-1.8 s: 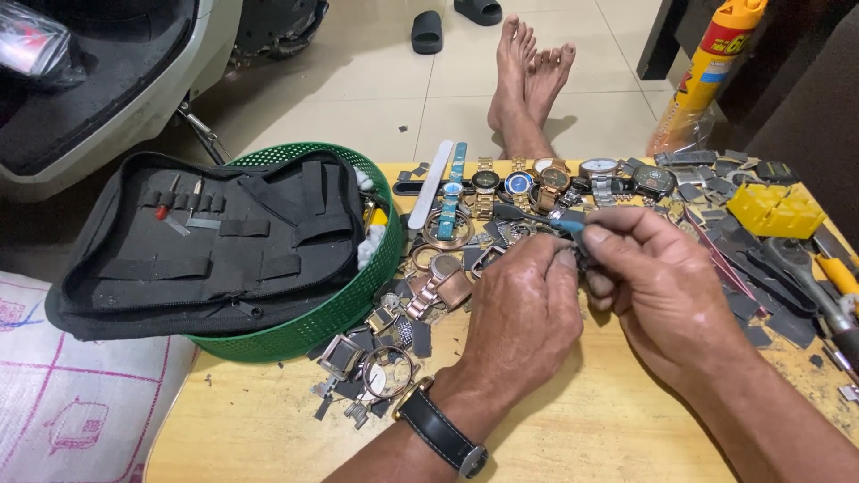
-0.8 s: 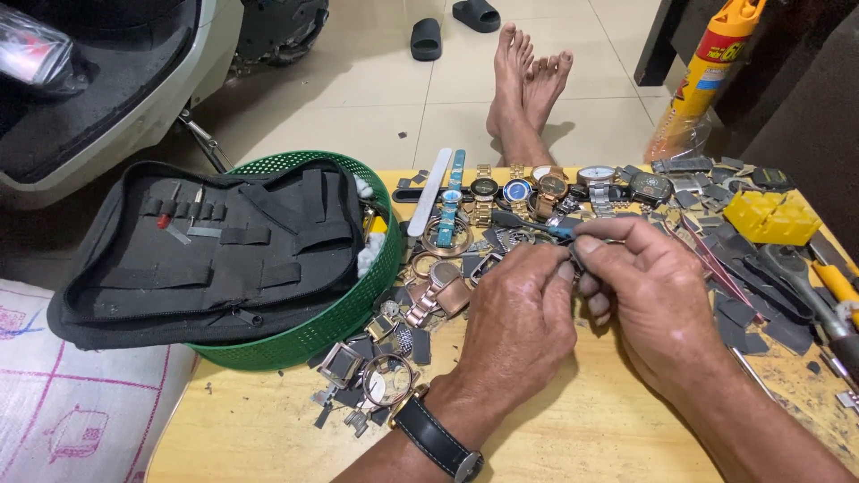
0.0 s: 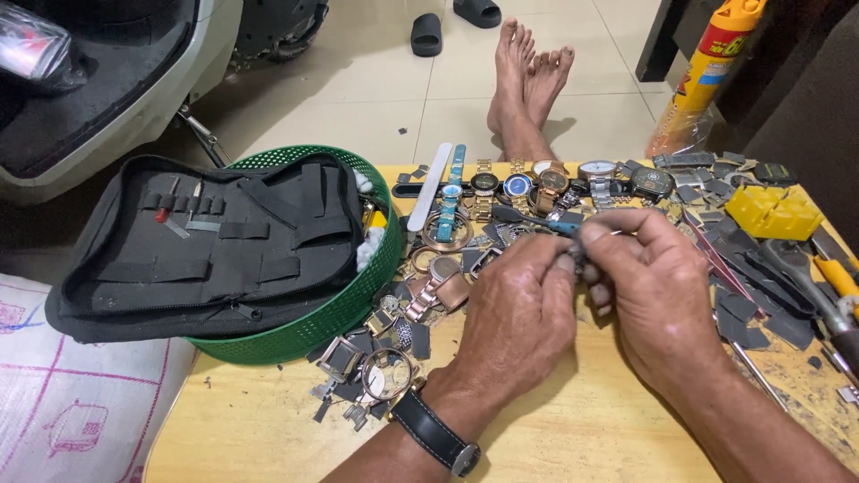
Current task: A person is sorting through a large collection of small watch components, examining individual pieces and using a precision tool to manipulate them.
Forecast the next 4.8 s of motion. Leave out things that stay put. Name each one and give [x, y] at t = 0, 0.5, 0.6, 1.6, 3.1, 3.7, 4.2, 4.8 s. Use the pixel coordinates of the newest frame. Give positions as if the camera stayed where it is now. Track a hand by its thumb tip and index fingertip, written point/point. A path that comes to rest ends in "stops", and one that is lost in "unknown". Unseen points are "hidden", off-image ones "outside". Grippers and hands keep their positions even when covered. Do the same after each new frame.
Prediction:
left hand: [563, 266]/[580, 269] [558, 264]/[570, 267] [561, 267]/[569, 271] [567, 276]/[579, 285] [562, 268]/[573, 280] [559, 259]/[567, 280] [557, 254]/[568, 272] [552, 251]/[563, 265]

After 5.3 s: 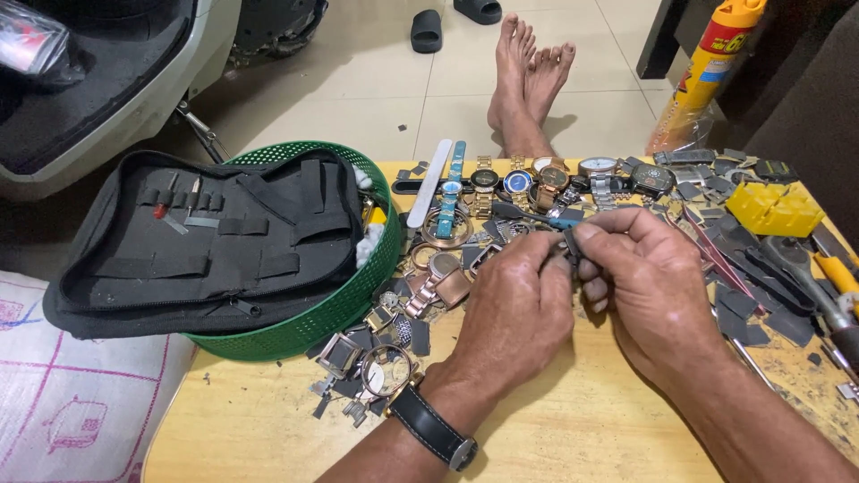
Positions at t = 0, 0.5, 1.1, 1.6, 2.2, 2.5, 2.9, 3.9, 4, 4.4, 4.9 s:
silver watch case ring: [564, 251] [560, 247] [559, 255] [574, 252] [578, 251] [585, 246] [573, 248] [577, 251] [568, 246] [570, 243] [573, 249]
small folded sandpaper scrap: [572, 241] [572, 252] [566, 247] [582, 243] [583, 234] [591, 224] [577, 237] [584, 241] [575, 247] [583, 241] [578, 237]
right hand: [586, 237]/[585, 226] [586, 245]/[586, 234] [581, 244]/[572, 224] [593, 235]/[584, 220] [594, 230]/[588, 210] [606, 222]/[596, 209] [583, 234]/[579, 222] [590, 237]/[588, 223] [587, 243]/[583, 228] [598, 233]/[597, 216] [586, 232]/[585, 222]

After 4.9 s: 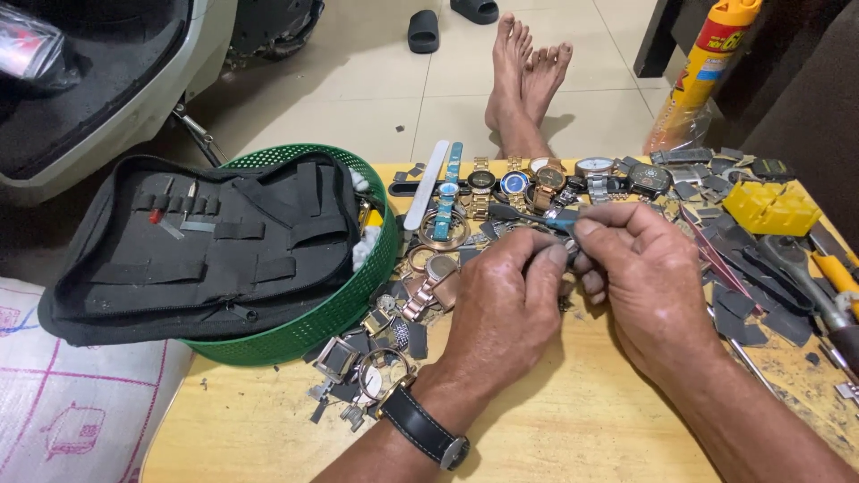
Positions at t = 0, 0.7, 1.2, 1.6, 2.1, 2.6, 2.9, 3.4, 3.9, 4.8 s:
left hand: [558, 256]/[566, 265] [555, 255]/[563, 262] [553, 250]/[562, 262] [554, 254]/[569, 257] [554, 256]/[565, 256] [556, 256]/[579, 252] [561, 252]/[578, 264] [560, 253]/[571, 270] [547, 240]/[560, 244] [557, 243]/[574, 250]
right hand: [582, 231]/[581, 221] [579, 237]/[577, 222] [578, 237]/[571, 222] [582, 237]/[575, 224] [582, 236]/[575, 223] [604, 223]/[594, 211] [593, 227]/[588, 216] [585, 239]/[583, 225] [597, 234]/[595, 224] [601, 222]/[595, 215]

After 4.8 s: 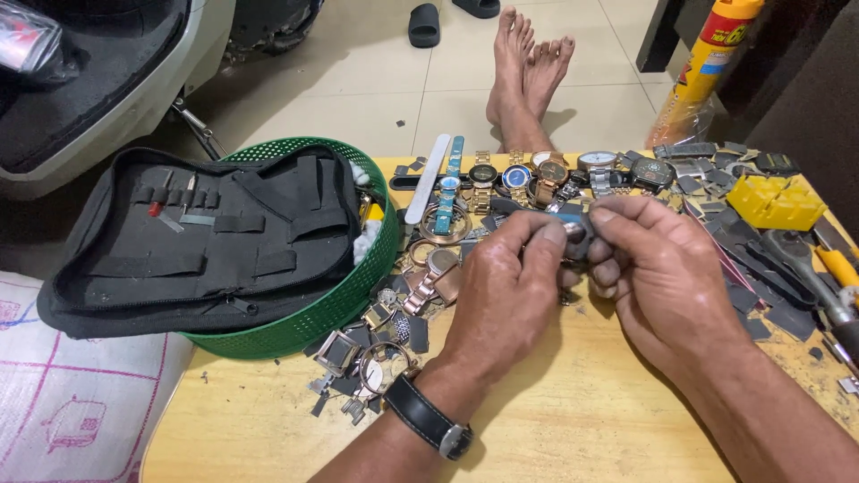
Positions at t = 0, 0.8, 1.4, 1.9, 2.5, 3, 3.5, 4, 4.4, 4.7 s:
silver watch case ring: [572, 239] [567, 244] [572, 252] [580, 260] [583, 264] [572, 258] [585, 250] [566, 240] [573, 256] [596, 263]
small folded sandpaper scrap: [588, 225] [590, 226] [587, 224] [596, 234] [592, 233] [582, 246] [602, 227] [588, 227] [590, 238] [602, 225]
left hand: [558, 238]/[575, 245] [548, 240]/[555, 218] [557, 245]/[563, 224] [566, 251]/[576, 234] [572, 253]/[576, 246] [557, 247]/[557, 238] [572, 255]/[565, 241] [548, 241]/[549, 227] [551, 255]/[555, 263] [586, 266]/[571, 276]
right hand: [602, 217]/[596, 209] [605, 224]/[580, 205] [603, 223]/[589, 208] [612, 232]/[588, 205] [609, 227]/[591, 207] [600, 235]/[578, 209] [614, 216]/[602, 204] [602, 221]/[596, 209] [605, 230]/[585, 205] [619, 215]/[607, 207]

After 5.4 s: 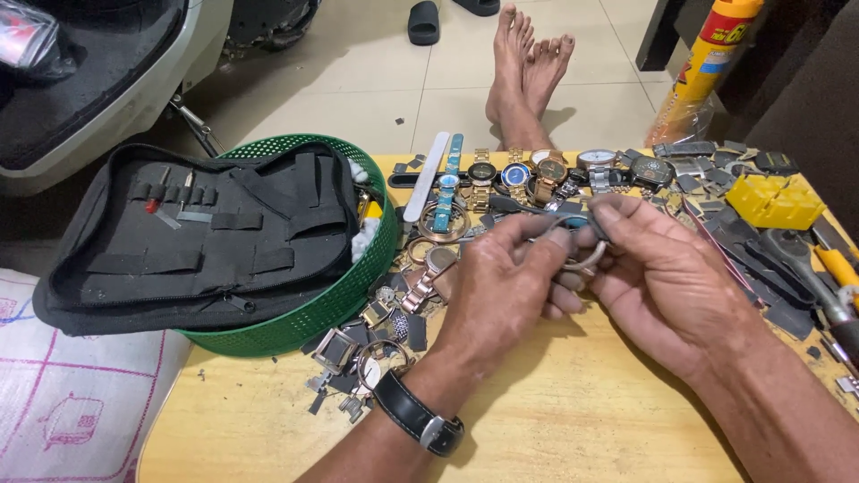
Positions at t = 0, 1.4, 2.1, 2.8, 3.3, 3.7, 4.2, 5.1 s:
silver watch case ring: [577, 243] [585, 266] [580, 252] [568, 248] [570, 252] [575, 259] [589, 268] [578, 247]
small folded sandpaper scrap: [596, 224] [588, 232] [591, 227] [588, 229] [592, 233] [588, 237] [577, 239] [598, 226]
left hand: [566, 245]/[569, 227] [572, 258]/[579, 246] [571, 252]/[568, 242] [555, 244]/[554, 236] [551, 246]/[554, 226] [566, 255]/[567, 236] [576, 268]/[568, 206] [571, 250]/[576, 244]
right hand: [613, 211]/[594, 200] [604, 223]/[585, 204] [606, 215]/[590, 206] [601, 225]/[579, 211] [602, 225]/[587, 206] [600, 224]/[582, 209] [592, 230]/[578, 219] [612, 211]/[600, 198]

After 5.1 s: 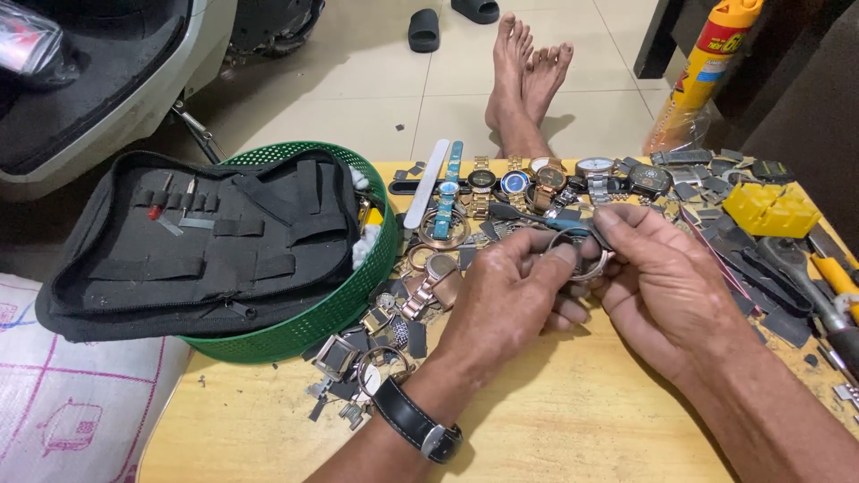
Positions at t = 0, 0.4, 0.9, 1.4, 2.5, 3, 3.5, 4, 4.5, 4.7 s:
silver watch case ring: [578, 254] [580, 254] [580, 256] [536, 220] [538, 226] [547, 227] [570, 251] [554, 259] [539, 252] [538, 251]
larger dark sandpaper piece: hidden hidden hidden hidden [710, 285] [714, 261] [635, 260] [581, 263] [568, 248] [570, 247]
blue toothbrush with dark head: [572, 225] [572, 225] [572, 225] [572, 225] [572, 225] [572, 225] [572, 225] [572, 225] [602, 219] [678, 185]
left hand: [572, 257]/[577, 251] [569, 255]/[569, 260] [574, 258]/[568, 261] [548, 238]/[540, 245] [555, 244]/[547, 248] [562, 248]/[555, 253] [603, 280]/[580, 255] [573, 273]/[561, 244] [560, 260]/[545, 234] [560, 260]/[547, 237]
right hand: [612, 219]/[600, 205] [606, 217]/[606, 210] [609, 220]/[604, 215] [675, 226]/[674, 211] [731, 307]/[735, 295] [754, 270]/[736, 250] [668, 291]/[663, 258] [658, 274]/[675, 243] [660, 259]/[668, 247] [727, 240]/[737, 226]

